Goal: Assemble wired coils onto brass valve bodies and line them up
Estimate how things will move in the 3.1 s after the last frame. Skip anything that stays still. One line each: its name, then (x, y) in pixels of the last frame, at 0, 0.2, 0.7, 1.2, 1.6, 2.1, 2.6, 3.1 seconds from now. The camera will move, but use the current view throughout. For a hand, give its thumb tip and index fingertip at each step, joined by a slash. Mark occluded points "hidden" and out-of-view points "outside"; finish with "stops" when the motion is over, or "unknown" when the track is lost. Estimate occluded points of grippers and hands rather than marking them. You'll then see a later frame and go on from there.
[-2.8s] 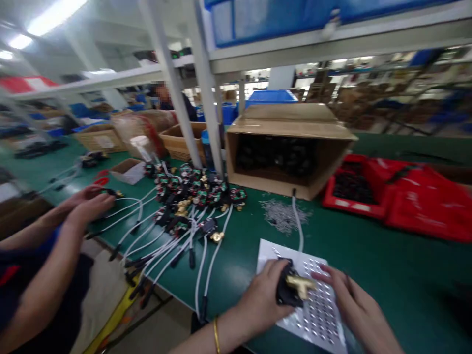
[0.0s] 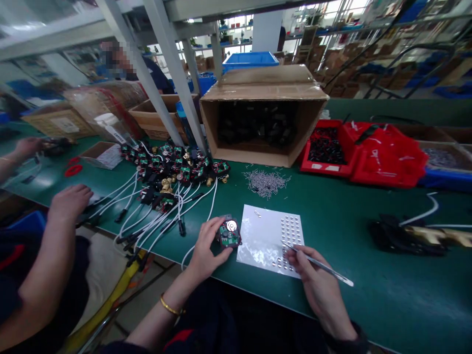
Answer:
black actuator with brass valve and white cable: (228, 233) (232, 235) (234, 229) (250, 241) (251, 242) (254, 241) stops
thin dark metal tweezers: (323, 266) (318, 259) (320, 275) (320, 274) (320, 273) (302, 246) (291, 244) (293, 245)
left hand: (228, 246)/(225, 220) (238, 248)/(229, 222) (237, 233)/(234, 212) (256, 254)/(251, 225) (261, 257)/(253, 226) stops
right hand: (299, 250)/(296, 248) (302, 249)/(298, 248) (300, 263)/(300, 263) (297, 260)/(295, 262) (296, 261)/(296, 263) (297, 244)/(295, 247) (279, 240)/(281, 242) (276, 241)/(278, 241)

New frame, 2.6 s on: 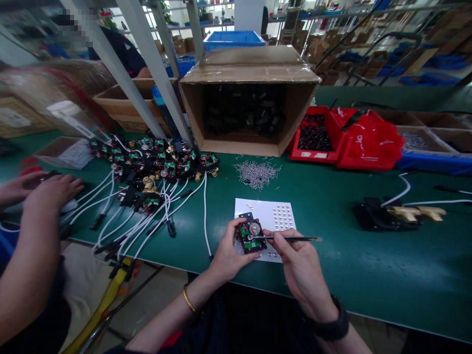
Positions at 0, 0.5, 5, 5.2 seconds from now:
black actuator with brass valve and white cable: (251, 234) (251, 234) (260, 238) (261, 237)
left hand: (259, 256)/(246, 222) (258, 256)/(245, 221) (265, 253)/(262, 220) (267, 253)/(263, 219)

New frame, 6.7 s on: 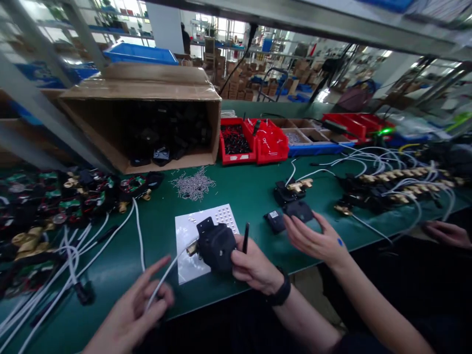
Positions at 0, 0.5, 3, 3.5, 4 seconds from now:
black actuator with brass valve and white cable: (214, 245) (253, 212) (241, 236) stops
thin dark metal tweezers: (246, 240) (289, 222) hidden (212, 185) (271, 206)
black plastic cover: (219, 249) (255, 218) hidden (239, 241) (239, 241)
left hand: (163, 292)/(163, 257) (165, 210)/(163, 209) unknown
right hand: (230, 257)/(219, 245) (263, 231)/(263, 213) unknown

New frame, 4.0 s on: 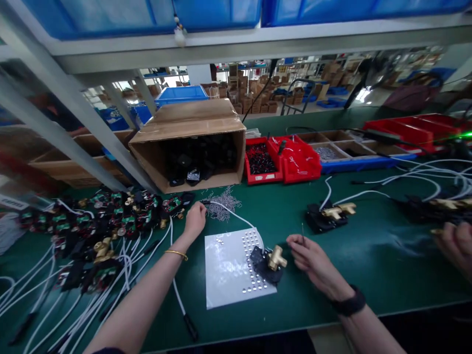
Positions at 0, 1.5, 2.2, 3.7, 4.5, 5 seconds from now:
black actuator with brass valve and white cable: (268, 264) (268, 262) (267, 264) (266, 262) (285, 245) (296, 218)
thin dark metal tweezers: (302, 236) hidden (242, 203) (287, 295) hidden hidden
black plastic cover: (268, 270) (268, 269) (268, 271) (268, 269) (286, 254) hidden
left hand: (206, 210)/(207, 211) (257, 248)/(263, 252) (224, 231)/(228, 231) (259, 271)/(254, 276) (299, 204)/(298, 186) (182, 229)/(171, 215)
right hand: (289, 241)/(288, 242) (278, 281)/(279, 261) (243, 210)/(241, 208) (286, 292)/(277, 290) (285, 259)/(291, 244) unknown

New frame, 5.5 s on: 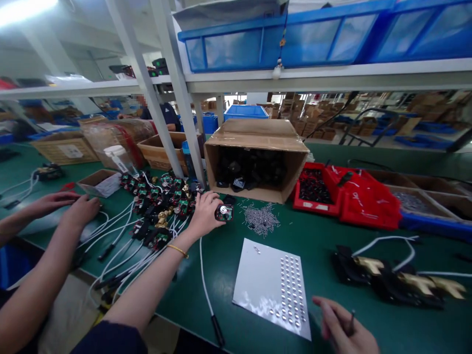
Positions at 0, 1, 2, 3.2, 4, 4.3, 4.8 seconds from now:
black actuator with brass valve and white cable: (223, 211) (255, 278) (279, 279) (260, 269) (260, 268) (260, 269) (256, 264)
thin dark metal tweezers: hidden (336, 314) (310, 265) (300, 282) (297, 280) (296, 279) (255, 207)
left hand: (225, 222)/(224, 207) (252, 285)/(258, 264) (286, 296)/(286, 256) (268, 295)/(259, 255) (267, 293)/(258, 254) (267, 292)/(258, 252) (263, 286)/(253, 250)

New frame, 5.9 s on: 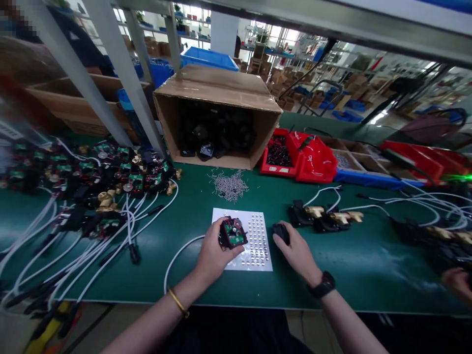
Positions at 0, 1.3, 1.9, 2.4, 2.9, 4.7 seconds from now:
black actuator with brass valve and white cable: (232, 233) (234, 242) (235, 241) (264, 248) (232, 239) (227, 230)
black plastic cover: (280, 233) (237, 242) (236, 242) (265, 255) (231, 245) hidden
left hand: (243, 249)/(231, 220) (242, 268)/(232, 229) (232, 226)/(237, 226) (181, 239)/(183, 235) (196, 173)/(198, 175) (216, 224)/(212, 227)
right hand: (277, 234)/(277, 224) (242, 258)/(239, 247) (240, 251)/(239, 243) (274, 269)/(270, 244) (254, 254)/(243, 240) unknown

